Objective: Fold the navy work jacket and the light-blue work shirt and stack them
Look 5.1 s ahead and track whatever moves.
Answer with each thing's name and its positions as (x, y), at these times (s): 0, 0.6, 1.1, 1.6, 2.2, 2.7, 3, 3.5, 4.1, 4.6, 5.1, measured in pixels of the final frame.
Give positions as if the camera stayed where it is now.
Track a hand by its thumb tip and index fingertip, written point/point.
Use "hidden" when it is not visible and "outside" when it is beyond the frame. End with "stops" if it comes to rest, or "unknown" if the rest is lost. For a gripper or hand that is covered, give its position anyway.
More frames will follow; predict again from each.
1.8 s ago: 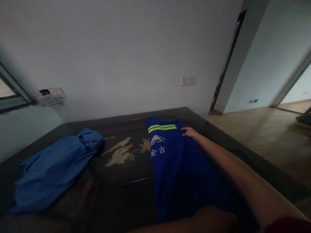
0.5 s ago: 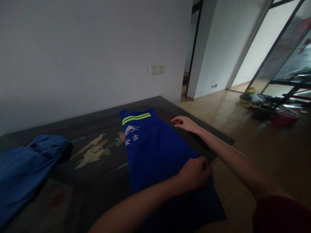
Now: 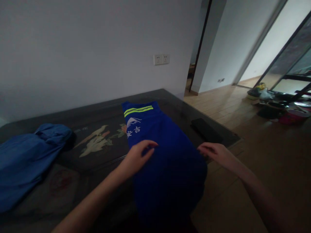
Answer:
navy work jacket with neon stripes: (163, 152) (161, 145) (142, 142) (132, 140) (134, 146) (129, 150) (127, 150) (124, 151) (126, 149) (121, 149) (121, 149)
left hand: (152, 149)/(156, 145) (128, 115)/(123, 113) (113, 115)/(110, 109) (105, 114)/(102, 109) (116, 155)/(120, 147) (110, 227)/(116, 206) (90, 222)/(108, 202) (81, 232)/(104, 207) outside/(107, 208) (99, 214)/(110, 193) (122, 193)/(133, 177)
right hand: (198, 147)/(198, 152) (168, 124)/(165, 117) (150, 121)/(146, 117) (143, 119)/(140, 116) (148, 146)/(144, 139) (173, 175)/(161, 168) (173, 159)/(160, 160) (163, 170)/(159, 170) (172, 169)/(163, 171) (183, 172)/(173, 173) (144, 146)/(138, 145)

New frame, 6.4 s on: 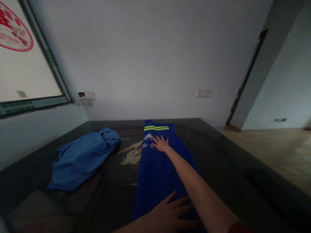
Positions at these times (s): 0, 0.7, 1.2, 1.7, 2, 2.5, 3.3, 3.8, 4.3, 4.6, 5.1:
navy work jacket with neon stripes: (165, 172) (165, 172) (165, 172) (165, 172) (173, 185) (172, 178) (175, 190) (185, 211) (193, 208) (174, 195) (170, 180)
left hand: outside/(203, 225) outside/(196, 223) outside outside outside (142, 198)/(145, 192) outside outside (145, 160)/(145, 150) (147, 161)/(145, 156) (150, 139)/(150, 137)
right hand: (151, 143)/(152, 137) (170, 146)/(168, 142) outside/(214, 225) outside outside (216, 213)/(207, 196) outside/(220, 219) unknown

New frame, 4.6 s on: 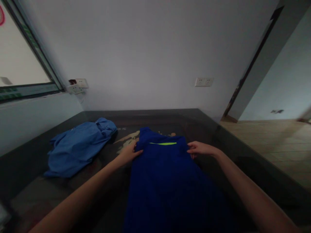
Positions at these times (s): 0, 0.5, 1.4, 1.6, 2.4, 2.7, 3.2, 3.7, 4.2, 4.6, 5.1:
navy work jacket with neon stripes: (168, 181) (165, 166) (164, 163) (164, 166) (163, 168) (164, 166) (165, 166) (168, 162) (167, 156) (164, 157) (163, 158)
left hand: (143, 150)/(141, 146) (147, 129)/(147, 127) (149, 126)/(147, 130) (150, 130)/(148, 132) (153, 138)/(157, 133) (149, 139)/(148, 141) (144, 148)/(143, 144) unknown
right hand: (186, 152)/(186, 153) (178, 138)/(180, 140) (170, 132)/(169, 132) (162, 140)/(161, 133) (161, 143)/(157, 140) (175, 138)/(176, 139) (183, 150)/(181, 146) (184, 135)/(185, 133) (177, 123)/(177, 122) (176, 130)/(176, 128) (174, 129)/(174, 128)

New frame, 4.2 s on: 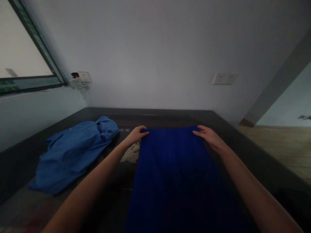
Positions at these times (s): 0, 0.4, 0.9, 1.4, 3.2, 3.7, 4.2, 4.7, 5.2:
navy work jacket with neon stripes: (177, 176) (172, 172) (171, 172) (170, 173) (172, 170) (168, 173) (170, 175) (170, 181) (176, 179)
left hand: (149, 134)/(147, 133) (148, 135)/(149, 135) (149, 131)/(148, 130) (138, 167)/(138, 161) unknown
right hand: (192, 132)/(192, 130) (188, 138)/(188, 136) (185, 136)/(186, 134) (159, 131)/(159, 130) (144, 123)/(148, 124) (143, 137)/(145, 136) (144, 136)/(149, 136) (150, 125)/(150, 125) (182, 139)/(186, 143)

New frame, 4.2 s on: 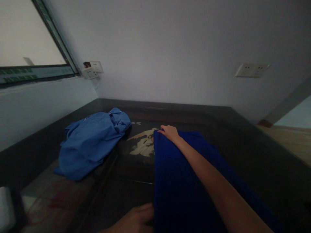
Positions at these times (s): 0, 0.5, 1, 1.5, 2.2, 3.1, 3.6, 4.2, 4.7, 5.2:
navy work jacket with neon stripes: (190, 175) (193, 182) (192, 178) (190, 175) (190, 179) (190, 179) (186, 176) (188, 179) stops
left hand: outside (148, 202)/(145, 211) (170, 153)/(170, 145) (169, 153)/(165, 141) (167, 140)/(165, 134) (149, 176)/(147, 176) outside/(156, 230) outside outside/(160, 226) outside/(151, 232)
right hand: (158, 131)/(162, 131) (167, 120)/(165, 121) (198, 137)/(202, 142) (202, 132)/(202, 135) (219, 135)/(214, 134) (286, 213)/(287, 222) outside outside outside outside

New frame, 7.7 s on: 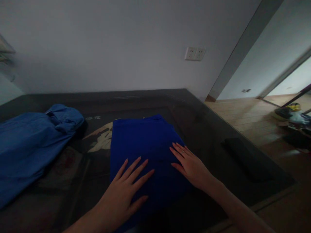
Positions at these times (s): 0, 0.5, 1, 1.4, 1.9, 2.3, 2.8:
left hand: (146, 192)/(155, 171) (143, 192)/(154, 171) (152, 205)/(165, 178) (153, 193)/(165, 183) (138, 167)/(147, 157) (130, 130)/(135, 123) (131, 131)/(136, 124)
right hand: (171, 163)/(168, 148) (177, 163)/(175, 145) (150, 141)/(148, 128) (153, 136)/(151, 127) (154, 135)/(151, 126) (161, 160)/(154, 146) unknown

